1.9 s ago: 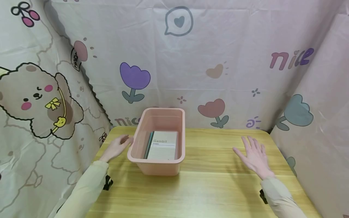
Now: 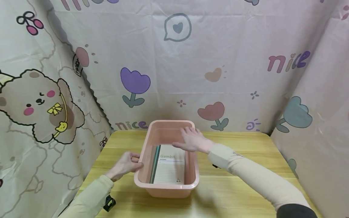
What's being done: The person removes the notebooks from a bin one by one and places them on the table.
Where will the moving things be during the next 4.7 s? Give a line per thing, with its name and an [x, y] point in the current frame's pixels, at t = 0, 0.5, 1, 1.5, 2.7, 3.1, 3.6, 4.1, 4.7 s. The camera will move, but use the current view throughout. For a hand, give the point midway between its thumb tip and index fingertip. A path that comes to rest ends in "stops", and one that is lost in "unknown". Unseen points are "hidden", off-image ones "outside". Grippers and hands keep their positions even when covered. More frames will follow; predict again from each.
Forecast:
cream notebook with dark spine: [170, 165] [170, 165] [170, 165] [170, 165] [171, 167] [171, 166] [171, 164] [171, 161] [172, 157]
right hand: [173, 138] [160, 138] [156, 139] [156, 145] [158, 153] [158, 153] [157, 153] [157, 148] [155, 142]

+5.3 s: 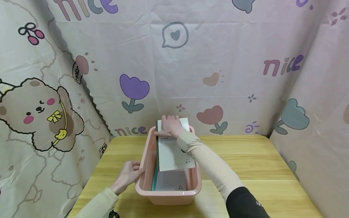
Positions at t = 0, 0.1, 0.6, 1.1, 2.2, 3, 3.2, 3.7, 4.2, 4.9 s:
cream notebook with dark spine: [175, 144] [177, 140] [209, 132] [221, 143] [221, 163] stops
right hand: [156, 129] [158, 123] [189, 116] [202, 127] [205, 150] [202, 142] [200, 140] [191, 132] [167, 142] [157, 148]

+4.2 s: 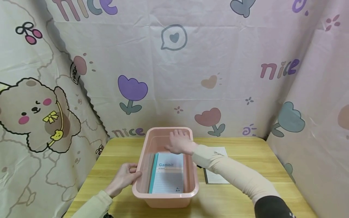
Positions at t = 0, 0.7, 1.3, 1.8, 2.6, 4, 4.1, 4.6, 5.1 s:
right hand: [165, 143] [155, 150] [156, 160] [157, 162] [156, 161] [156, 161] [156, 160] [154, 155] [157, 153]

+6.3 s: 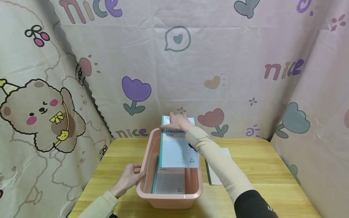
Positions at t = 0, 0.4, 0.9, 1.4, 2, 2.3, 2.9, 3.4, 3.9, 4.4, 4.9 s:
blue notebook with teal spine: [179, 142] [197, 137] [230, 147] [250, 160] [255, 165] [255, 163] [251, 166] stops
right hand: [162, 123] [177, 119] [210, 132] [230, 144] [236, 150] [234, 148] [228, 146] [207, 141] [185, 144] [168, 148] [157, 150]

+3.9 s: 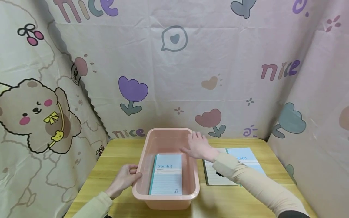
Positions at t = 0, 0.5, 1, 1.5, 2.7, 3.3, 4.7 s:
right hand: [181, 145] [164, 149] [154, 150] [153, 153] [154, 165] [155, 164] [154, 154]

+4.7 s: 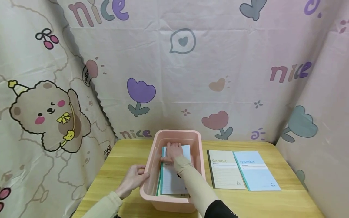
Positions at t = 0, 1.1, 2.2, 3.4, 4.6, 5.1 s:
blue notebook with teal spine: [176, 170] [186, 147] [238, 171] [234, 192] [234, 195] [234, 195]
right hand: [161, 155] [168, 125] [216, 151] [213, 170] [210, 162] [201, 147]

